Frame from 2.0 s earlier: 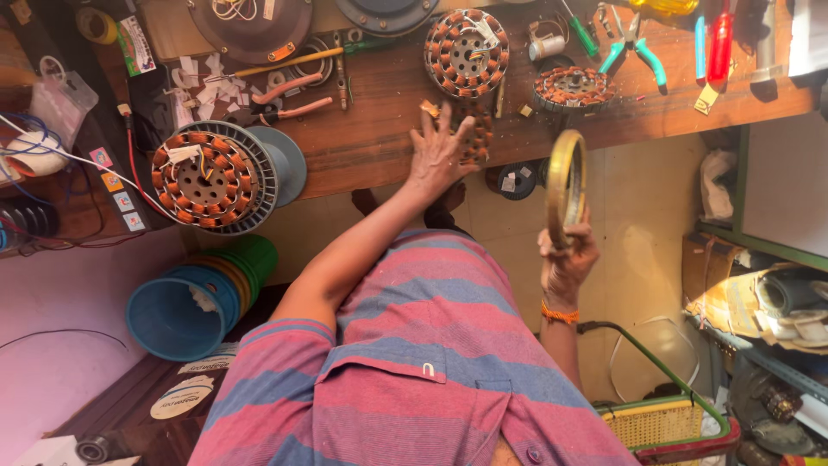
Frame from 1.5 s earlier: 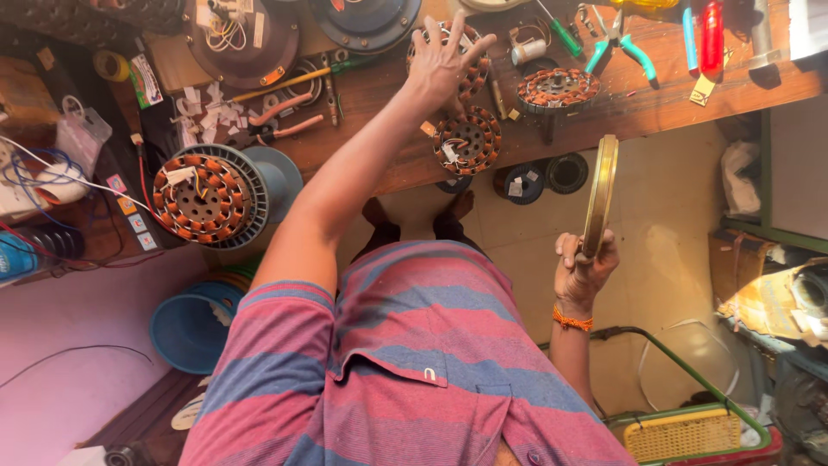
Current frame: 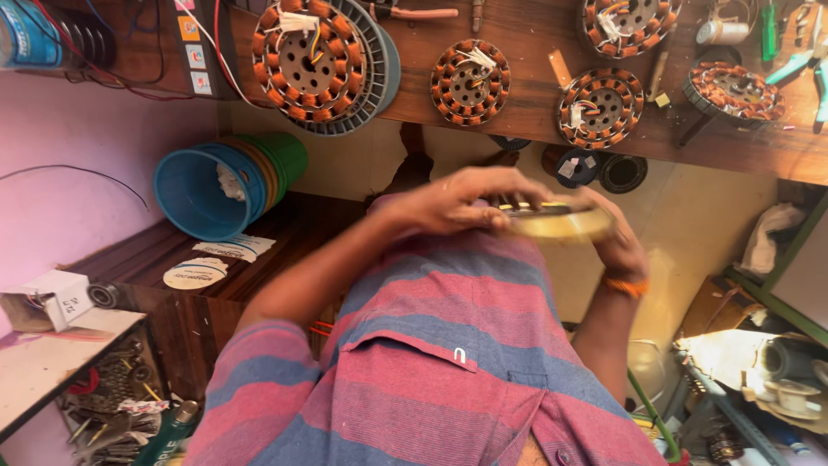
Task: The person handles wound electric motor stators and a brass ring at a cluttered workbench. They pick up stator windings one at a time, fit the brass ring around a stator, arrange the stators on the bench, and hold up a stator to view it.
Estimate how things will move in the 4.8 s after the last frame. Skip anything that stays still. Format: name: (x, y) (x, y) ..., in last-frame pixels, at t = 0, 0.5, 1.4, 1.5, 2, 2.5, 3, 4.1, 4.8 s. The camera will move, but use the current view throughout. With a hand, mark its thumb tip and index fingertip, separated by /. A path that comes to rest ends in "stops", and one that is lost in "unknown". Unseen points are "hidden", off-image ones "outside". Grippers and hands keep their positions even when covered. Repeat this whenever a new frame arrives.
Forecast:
brass ring: (550, 217) (499, 116) (485, 85) (486, 86) (486, 85) (481, 84) (486, 80) (488, 76) (489, 73)
left hand: (505, 216)/(532, 178) (484, 109)/(484, 72) (445, 72)/(456, 20) (446, 72)/(458, 22) (444, 58)/(454, 22) (465, 111)/(470, 113) (444, 106)/(427, 93) (469, 125)/(457, 41) (467, 120)/(470, 31)
right hand: (590, 201)/(563, 203) (521, 106)/(530, 69) (509, 82)/(519, 43) (511, 85)/(520, 48) (533, 79)/(536, 54) (506, 52)/outside (521, 42)/outside (476, 140)/(506, 33) (475, 134)/(512, 29)

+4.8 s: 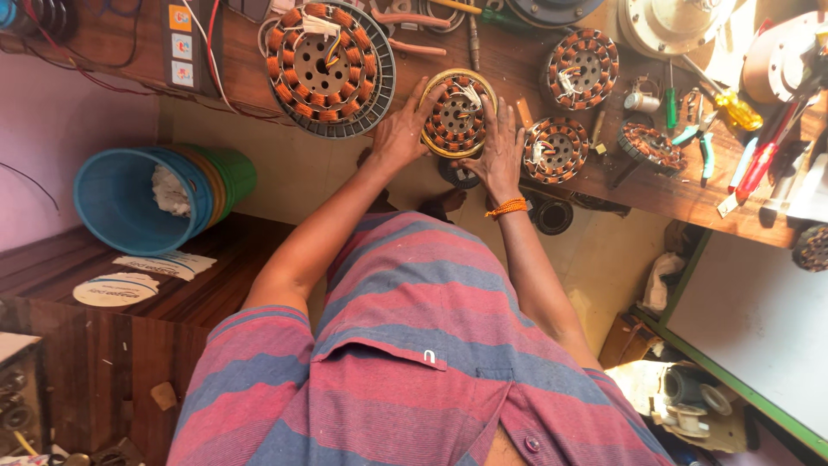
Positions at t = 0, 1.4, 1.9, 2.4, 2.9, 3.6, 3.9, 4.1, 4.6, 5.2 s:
brass ring: (457, 114) (459, 112) (525, 121) (540, 277) (523, 329) (468, 399) (436, 412) (422, 414) (412, 329) (508, 208)
copper-wound motor stator: (457, 115) (457, 115) (457, 115) (466, 101) (461, 89) (462, 258) (543, 301) (609, 369) outside (484, 413)
left hand: (433, 153)/(445, 75) (439, 156)/(456, 74) (480, 95)/(459, 16) (453, 137)/(452, 54) (453, 113)/(451, 32) (476, 221)/(464, 238) (561, 279)/(542, 284) (632, 342)/(609, 345) outside (477, 435)/(468, 397)
right hand: (442, 166)/(484, 78) (448, 165)/(488, 75) (516, 176)/(531, 161) (523, 297)/(542, 299) (526, 326)/(517, 331) (472, 396)/(461, 404) (452, 406)/(440, 418) (438, 411)/(422, 417) (436, 339)/(417, 330) (506, 241)/(509, 212)

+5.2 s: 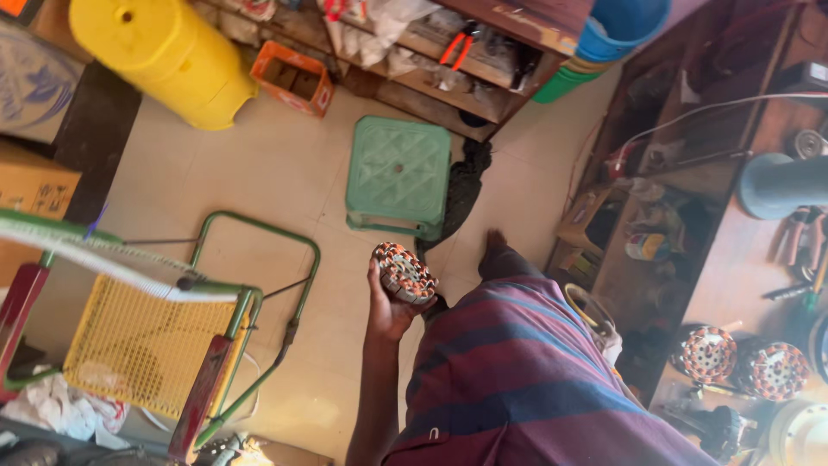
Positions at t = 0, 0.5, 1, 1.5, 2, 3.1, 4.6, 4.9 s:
brass ring: (589, 311) (635, 146) (708, 153) (734, 102) (661, 94) (604, 53) outside outside
copper-wound motor stator: (405, 273) (521, 121) (573, 38) (536, 40) (509, 27) (506, 10) outside outside
left hand: (371, 264)/(408, 258) (544, 134)/(509, 99) (603, 22)/(556, 11) (567, 45)/(527, 8) (520, 62)/outside outside (393, 38)/(395, 30) (396, 22)/outside
right hand: (566, 307)/(588, 311) (609, 185)/(629, 181) (678, 172)/(700, 172) (688, 125)/(708, 132) (636, 106)/(654, 118) (583, 83)/(595, 95) (473, 18)/outside (502, 40)/outside

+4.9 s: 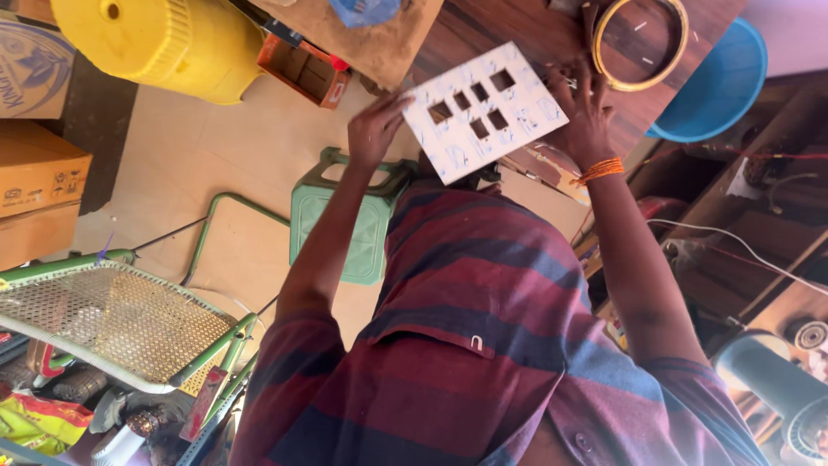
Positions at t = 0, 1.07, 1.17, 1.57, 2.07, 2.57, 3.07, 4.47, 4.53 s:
brass ring: (639, 41) (639, 41) (639, 41) (639, 41) (639, 41) (652, 33) (532, 112) (515, 93) (515, 93)
copper-wound motor stator: (569, 93) (622, 191) (622, 198) (604, 176) (516, 80) (518, 91) stops
white switchboard plate with rectangular cutouts: (484, 111) (510, 79) stops
left hand: (405, 112)/(413, 91) (490, 83)/(492, 78) (484, 91)/(486, 87) (469, 106)/(471, 107) (397, 115)/(411, 123) (491, 104)/(493, 98) (492, 118)/(489, 106) (472, 66)/(462, 60) (465, 71)/(454, 72)
right hand: (529, 137)/(547, 63) (666, 211)/(650, 168) (675, 225)/(643, 178) (629, 181)/(632, 142) (494, 114)/(513, 53) (638, 88)/(655, 64) (579, 124)/(567, 118) (576, 89)/(576, 86) (587, 82)/(584, 84)

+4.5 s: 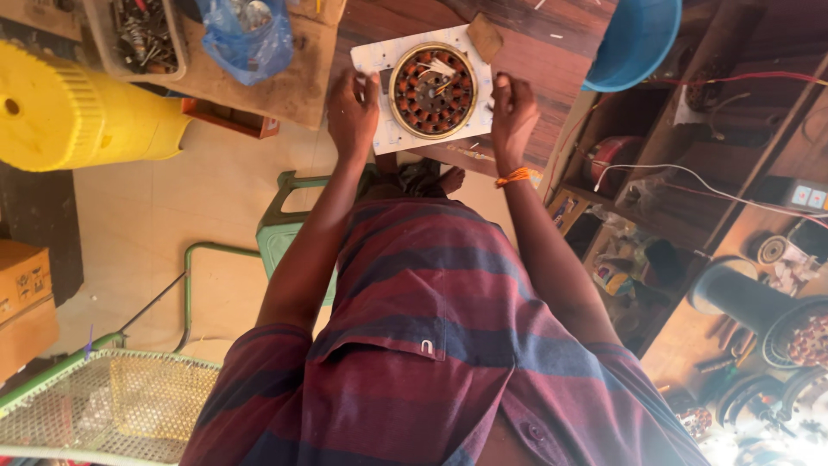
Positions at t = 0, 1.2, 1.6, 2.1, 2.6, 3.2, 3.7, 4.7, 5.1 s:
brass ring: (433, 91) (433, 91) (433, 91) (433, 102) (435, 92) (452, 90) (456, 108) (437, 97) (436, 93)
left hand: (379, 83)/(370, 85) (394, 127)/(382, 119) (346, 84)/(321, 65) (414, 154)/(410, 77) (408, 143)/(423, 59) (424, 139)/(418, 54) (426, 105)/(416, 78) (389, 81)/(377, 83) (412, 116)/(417, 120)
right hand: (498, 69)/(497, 69) (473, 52)/(464, 23) (493, 104)/(492, 61) (447, 156)/(458, 70) (444, 145)/(467, 55) (461, 144)/(491, 61) (486, 117)/(491, 100) (497, 93)/(495, 85) (455, 73)/(440, 35)

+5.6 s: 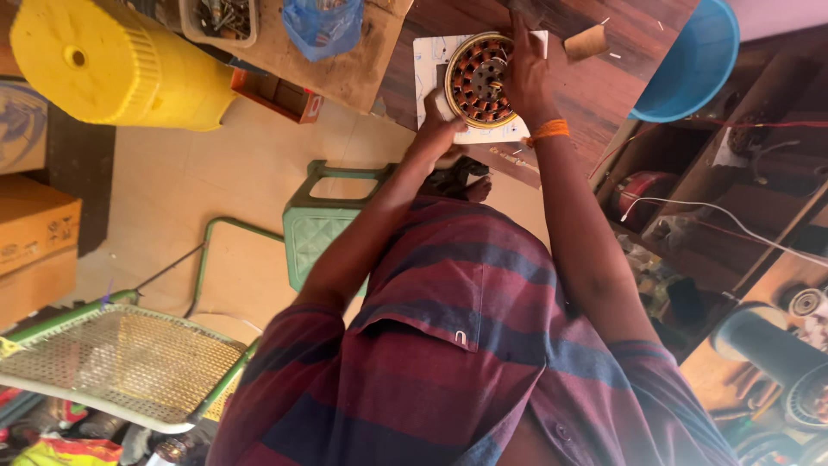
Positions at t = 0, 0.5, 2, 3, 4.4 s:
brass ring: (489, 80) (484, 83) (533, 86) (489, 89) (481, 96)
left hand: (461, 111)/(437, 87) (456, 112)/(430, 76) (487, 111)/(488, 72) (456, 72)/(457, 45) (448, 117)/(450, 114)
right hand: (516, 53)/(514, 2) (514, 50)/outside (570, 103)/(573, 82) (516, 112)/(530, 96) (507, 73)/(502, 36)

